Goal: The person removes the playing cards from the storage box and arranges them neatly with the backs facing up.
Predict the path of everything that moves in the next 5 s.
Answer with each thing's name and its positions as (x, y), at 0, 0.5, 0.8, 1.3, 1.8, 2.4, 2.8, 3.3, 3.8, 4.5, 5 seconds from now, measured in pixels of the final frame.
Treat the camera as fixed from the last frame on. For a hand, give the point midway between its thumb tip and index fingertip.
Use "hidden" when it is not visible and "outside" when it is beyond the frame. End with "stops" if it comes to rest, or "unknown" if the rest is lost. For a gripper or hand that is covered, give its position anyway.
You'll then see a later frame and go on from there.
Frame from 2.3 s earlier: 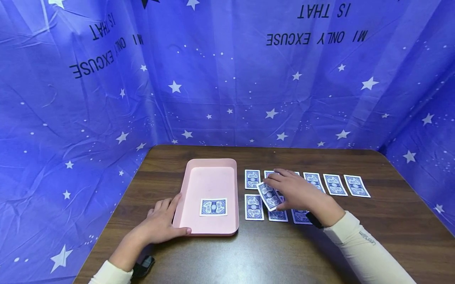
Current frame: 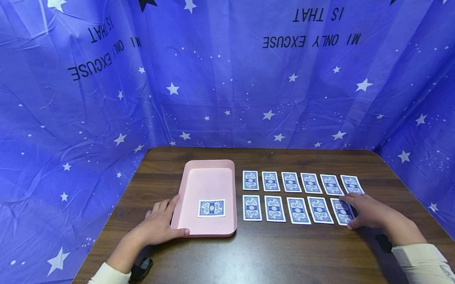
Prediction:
right hand: (346, 215) (346, 214) (340, 211) (311, 196) (277, 186) (245, 186) (230, 190) (216, 197) (213, 203) (210, 211) (210, 212)

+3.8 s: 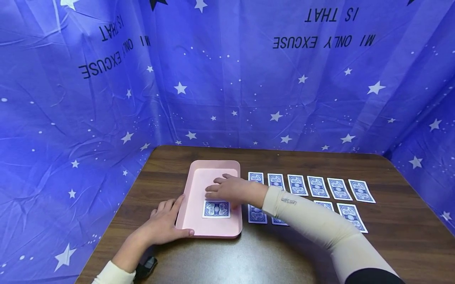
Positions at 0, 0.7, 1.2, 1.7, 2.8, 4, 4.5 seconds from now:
blue-backed playing card: (216, 209) (216, 209) (216, 209) (217, 208) (253, 190) (323, 195) (351, 205)
right hand: (218, 204) (215, 212) (215, 213) (217, 211) (251, 192) (322, 195) (350, 207)

